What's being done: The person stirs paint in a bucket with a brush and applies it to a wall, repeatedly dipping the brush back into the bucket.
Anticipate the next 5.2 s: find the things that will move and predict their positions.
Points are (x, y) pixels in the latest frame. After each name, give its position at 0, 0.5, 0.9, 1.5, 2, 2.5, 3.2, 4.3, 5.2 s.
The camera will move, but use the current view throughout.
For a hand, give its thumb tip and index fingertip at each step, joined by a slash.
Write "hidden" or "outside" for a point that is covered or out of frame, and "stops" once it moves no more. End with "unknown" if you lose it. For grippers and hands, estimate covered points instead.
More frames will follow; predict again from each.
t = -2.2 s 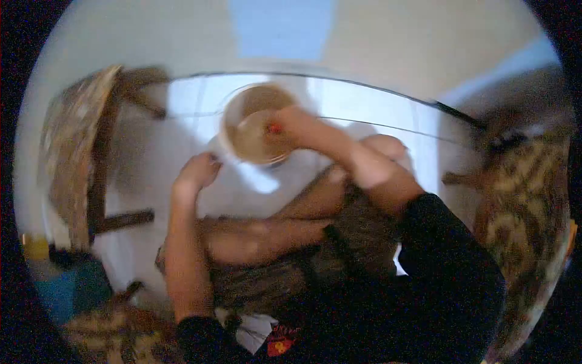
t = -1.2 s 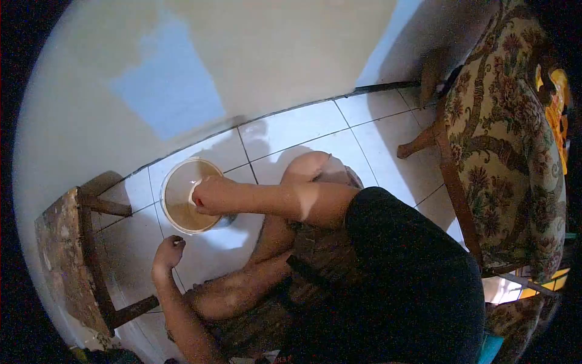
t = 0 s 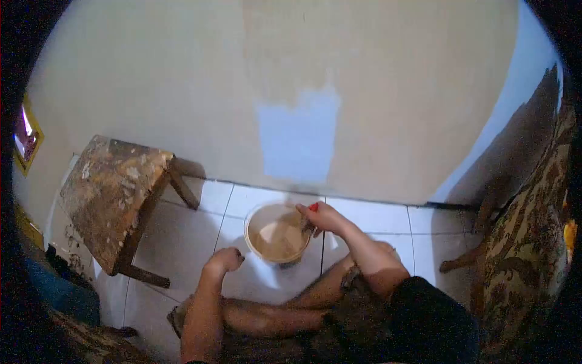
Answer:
paintbrush with red-tipped handle: (306, 221) (308, 224) (307, 221) (305, 217) (337, 112) (320, 164) (331, 135) (324, 107) (333, 97)
right hand: (296, 204)/(303, 220) (306, 216)/(308, 224) (309, 206)/(312, 215) (313, 205)/(312, 209) (337, 132)/(341, 117) (325, 174)/(320, 162) (335, 155)/(333, 147) (329, 120)/(323, 108) (331, 102)/(326, 91)

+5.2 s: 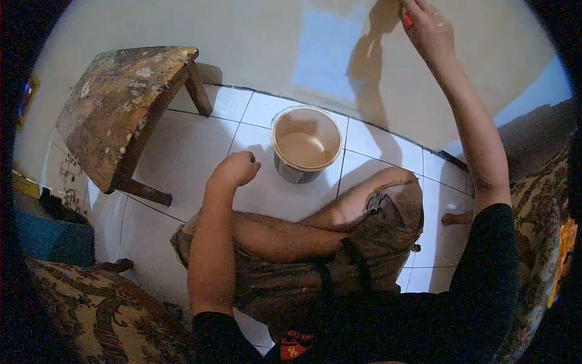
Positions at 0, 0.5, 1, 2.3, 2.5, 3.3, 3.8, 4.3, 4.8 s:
paintbrush with red-tipped handle: (405, 13) (346, 113) (376, 52) (344, 106) (347, 94) (346, 103) (347, 95) (367, 72) (382, 17)
right hand: (401, 16)/(399, 5) (345, 121)/(346, 119) (373, 70)/(371, 63) (345, 115)/(345, 109) (349, 104)/(347, 97) (351, 108)/(348, 102) (350, 100)/(348, 96) (371, 79)/(367, 72) (382, 35)/(374, 27)

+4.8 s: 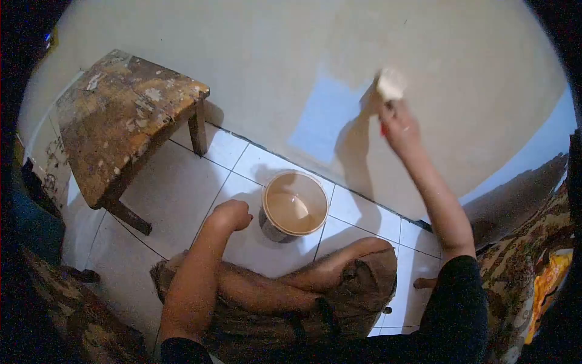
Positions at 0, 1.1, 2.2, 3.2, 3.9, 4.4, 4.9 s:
paintbrush with red-tipped handle: (389, 98) (404, 70) (339, 117) (399, 58) (413, 64) (357, 150) (392, 120)
right hand: (386, 115)/(381, 107) (399, 80)/(398, 72) (343, 131)/(342, 127) (402, 66)/(398, 57) (415, 70)/(410, 60) (361, 161)/(359, 155) (381, 138)/(381, 131)

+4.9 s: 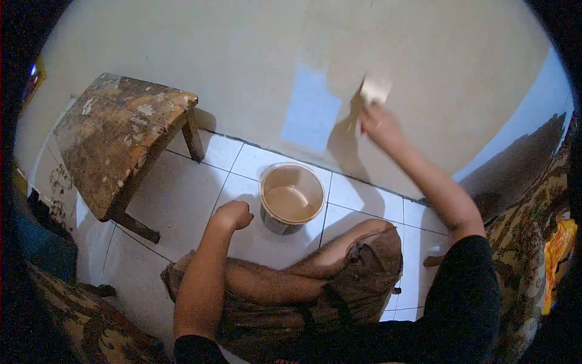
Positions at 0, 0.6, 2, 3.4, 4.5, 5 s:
paintbrush with red-tipped handle: (373, 101) (404, 75) (383, 126) (386, 110) (334, 196) (302, 184)
paint bucket: (292, 197) (292, 197) (290, 197) (291, 197) (256, 211) (257, 209)
left hand: (250, 216)/(242, 216) (251, 218)/(243, 217) (268, 200)/(262, 203) (268, 201)/(260, 195) (222, 203)/(220, 204) (210, 201)/(207, 199)
right hand: (365, 120)/(363, 113) (403, 94)/(398, 83) (377, 140)/(379, 132) (384, 128)/(380, 118) (332, 194)/(335, 192) (313, 183)/(311, 180)

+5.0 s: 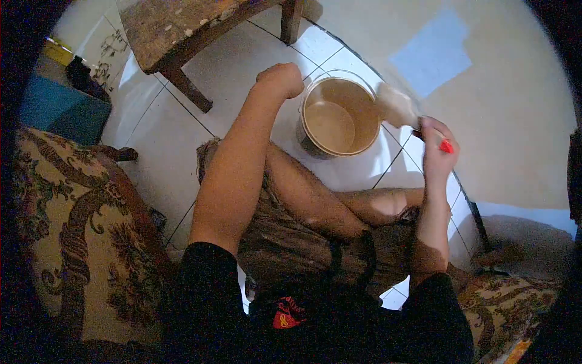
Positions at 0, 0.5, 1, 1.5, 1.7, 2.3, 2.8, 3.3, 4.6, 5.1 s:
paintbrush with red-tipped handle: (412, 117) (341, 111) (341, 112) (369, 106) (364, 110) (340, 113) (382, 128) (385, 132) stops
left hand: (293, 84)/(290, 82) (286, 82)/(287, 79) (294, 82)/(293, 80) (296, 86)/(295, 83) (297, 86)/(296, 84) (296, 86)/(296, 83) (291, 89)/(289, 88) (289, 93)/(283, 95) (284, 104)/(279, 105) (266, 95)/(263, 96)
right hand: (425, 123)/(423, 119) (337, 111)/(348, 112) (338, 112)/(349, 112) (377, 99)/(375, 101) (366, 107)/(367, 107) (336, 112)/(347, 109) (396, 123)/(390, 124) (402, 125)/(396, 130) (404, 130)/(395, 134) (403, 133)/(393, 132)

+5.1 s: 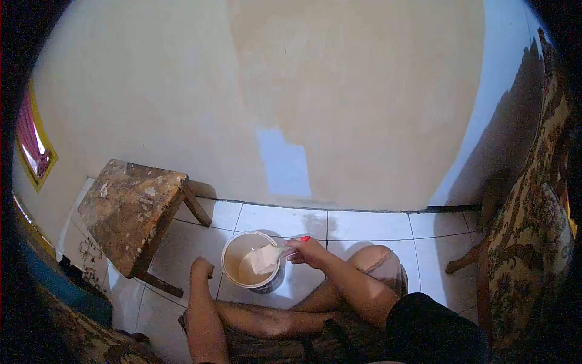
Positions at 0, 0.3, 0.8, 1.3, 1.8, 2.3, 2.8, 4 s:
left hand: (209, 269)/(208, 270) (215, 261)/(213, 264) (218, 257)/(215, 262) (209, 251)/(199, 245) (206, 254)/(197, 252) (211, 253)/(210, 259) (212, 254)/(210, 259) (210, 248)/(210, 250)

